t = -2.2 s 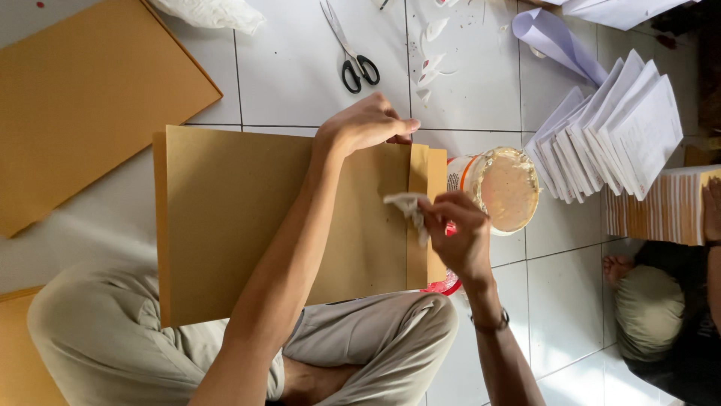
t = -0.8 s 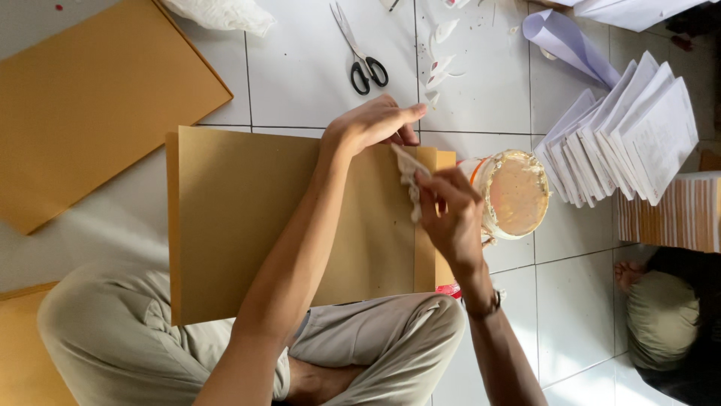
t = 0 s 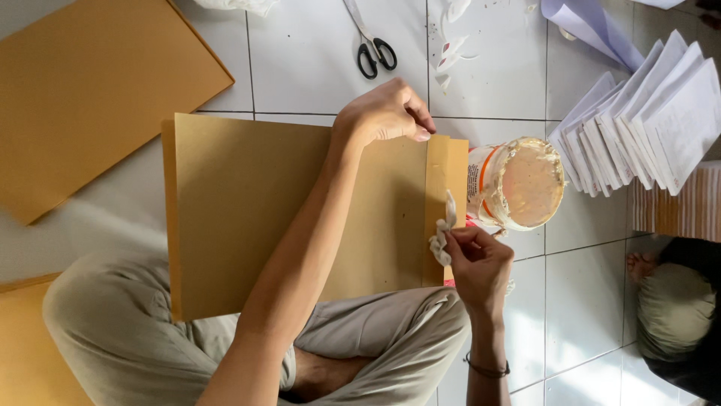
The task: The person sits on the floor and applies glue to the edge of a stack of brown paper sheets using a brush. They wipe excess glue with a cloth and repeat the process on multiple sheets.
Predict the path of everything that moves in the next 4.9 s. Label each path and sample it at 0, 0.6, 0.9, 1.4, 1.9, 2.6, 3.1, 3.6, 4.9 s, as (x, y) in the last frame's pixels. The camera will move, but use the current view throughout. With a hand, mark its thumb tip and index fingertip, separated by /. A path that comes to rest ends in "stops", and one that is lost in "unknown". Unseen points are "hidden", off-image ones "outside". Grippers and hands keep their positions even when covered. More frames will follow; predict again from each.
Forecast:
small white wiping cloth: (443, 235) (440, 242) (441, 245) (450, 131) (451, 212) (449, 276) (442, 182) (439, 263) (433, 131)
left hand: (426, 134)/(431, 133) (419, 139)/(429, 137) (418, 139)/(428, 136) (421, 136)/(431, 138) (419, 139)/(427, 140) (420, 141)/(428, 136) (422, 139)/(427, 139) (408, 140)/(422, 143) (451, 113)/(436, 129)
right hand: (441, 231)/(444, 232) (447, 238)/(445, 246) (443, 258)/(447, 247) (444, 147)/(444, 156) (443, 221)/(446, 231) (438, 289)/(447, 297) (433, 194)/(451, 193) (426, 267)/(448, 267) (445, 150)/(464, 168)

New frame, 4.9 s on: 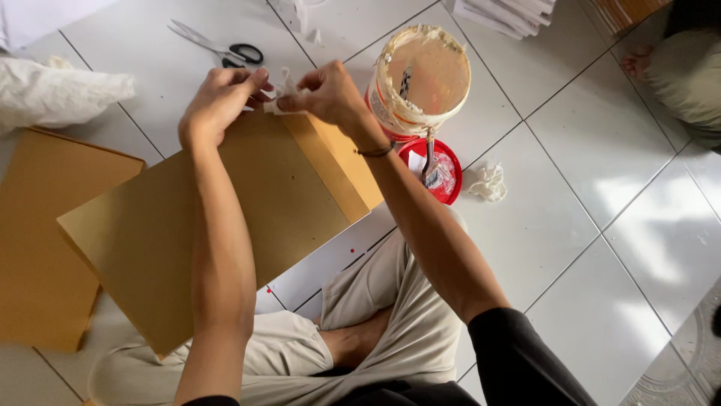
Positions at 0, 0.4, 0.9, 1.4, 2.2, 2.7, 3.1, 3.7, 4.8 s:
small white wiping cloth: (283, 95) (360, 224) (357, 242) (353, 245) (361, 245) stops
brown paper-covered booklet: (216, 220) (209, 213) (220, 219) (215, 225) outside outside outside outside outside
left hand: (264, 73)/(269, 93) (364, 196)/(356, 183) (375, 255)/(370, 205) (302, 270)/(329, 229) outside outside outside outside outside
right hand: (283, 106)/(309, 108) (364, 240)/(377, 233) (366, 251)/(369, 233) (364, 254)/(366, 236) outside/(235, 379) outside outside outside outside

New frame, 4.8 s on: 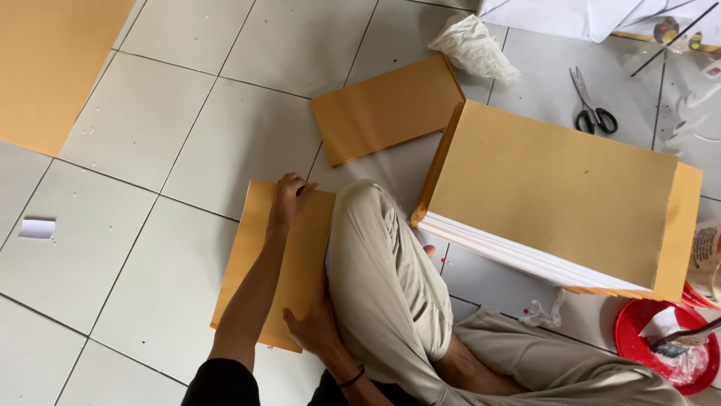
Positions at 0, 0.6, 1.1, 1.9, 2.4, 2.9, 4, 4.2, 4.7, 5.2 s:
brown paper-covered booklet: (276, 265) (282, 261) (279, 266) (276, 262) (277, 242) stops
brown paper-covered booklet: (561, 197) (561, 197) (561, 197) (561, 197) (561, 197) (561, 197) (562, 191) (566, 191) (575, 186) (575, 186)
glue brush with dark red and yellow handle: (685, 337) (685, 337) (685, 337) (685, 337) (685, 337) (685, 337) (685, 337) (685, 337) (685, 337) (707, 328)
left hand: (316, 185)/(307, 194) (258, 191)/(256, 207) (266, 189)/(255, 202) (351, 213)/(343, 201) (365, 160)/(369, 154) (619, 167)/(629, 143) (669, 152)/(649, 156) (667, 152)/(649, 155) (671, 155)/(655, 157) (679, 155)/(657, 159)
right hand: (284, 309)/(323, 262) (294, 292)/(330, 260) (295, 296)/(333, 262) (292, 307)/(327, 275) (308, 387)/(312, 323) (600, 344)/(631, 335) (653, 285)/(693, 283) (651, 286)/(692, 285) (656, 288)/(696, 293) (717, 321)/outside

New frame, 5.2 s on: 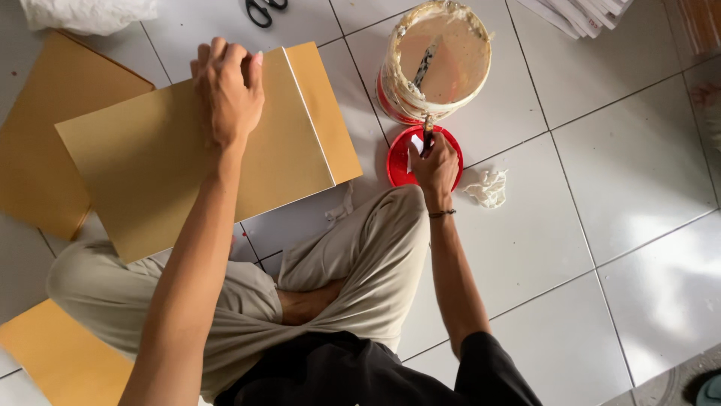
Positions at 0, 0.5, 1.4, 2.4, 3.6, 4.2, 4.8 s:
brown paper-covered booklet: (212, 147) (212, 147) (212, 147) (212, 147) (210, 145) (228, 133) (244, 124)
glue brush with dark red and yellow handle: (428, 140) (458, 166) (453, 166) (448, 157) (374, 143) (402, 160) (390, 193)
left hand: (256, 53)/(246, 69) (256, 53)/(245, 68) (253, 53)/(241, 70) (252, 51)/(240, 68) (279, 68)/(259, 63) (310, 119)/(289, 60) (333, 170)/(291, 88)
right hand: (412, 145)/(428, 141) (453, 165)/(451, 164) (446, 165)/(441, 162) (440, 161)/(434, 156) (386, 110)/(379, 120) (426, 142)/(413, 147) (410, 164)/(399, 171)

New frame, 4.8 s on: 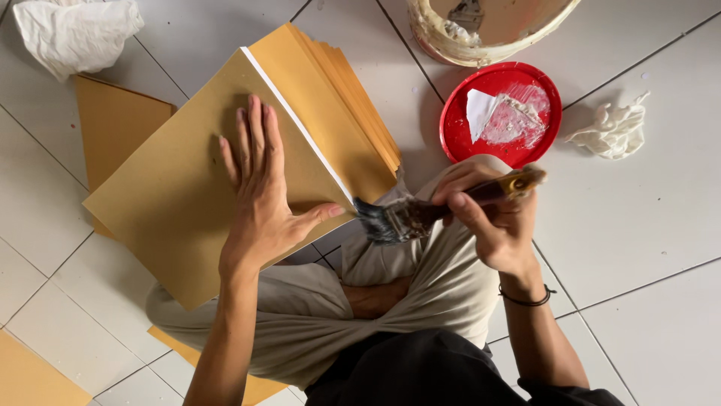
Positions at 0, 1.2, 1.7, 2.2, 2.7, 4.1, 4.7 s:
glue brush with dark red and yellow handle: (439, 208) (428, 216) (419, 156) (348, 50) (336, 5) (345, 10) (335, 24)
left hand: (348, 208)/(266, 108) (350, 215)/(267, 109) (338, 206)/(249, 66) (344, 201)/(236, 60) (342, 199)/(232, 58) stops
right hand: (455, 189)/(441, 196) (451, 218)/(436, 213) (428, 124)/(419, 140) (358, 27)/(356, 47) outside/(335, 5) outside outside/(325, 23)

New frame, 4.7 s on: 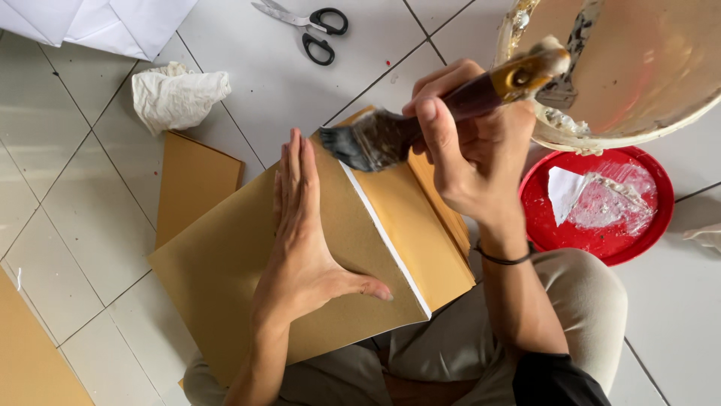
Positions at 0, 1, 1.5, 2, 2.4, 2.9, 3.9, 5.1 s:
glue brush with dark red and yellow handle: (430, 118) (442, 135) (413, 138) (430, 98) (441, 95) (457, 94) (434, 137) (490, 236)
left hand: (401, 299)/(303, 142) (400, 299)/(304, 143) (399, 298)/(304, 142) (399, 299)/(303, 142) (397, 299)/(304, 142) (398, 298)/(303, 143) (399, 297)/(304, 143) (393, 293)/(293, 156)
right hand: (433, 96)/(417, 114) (414, 146)/(404, 136) (405, 154)/(392, 137) (449, 75)/(429, 87) (460, 62)/(439, 85) (476, 61)/(454, 82) (420, 120)/(417, 145) (480, 211)/(479, 231)

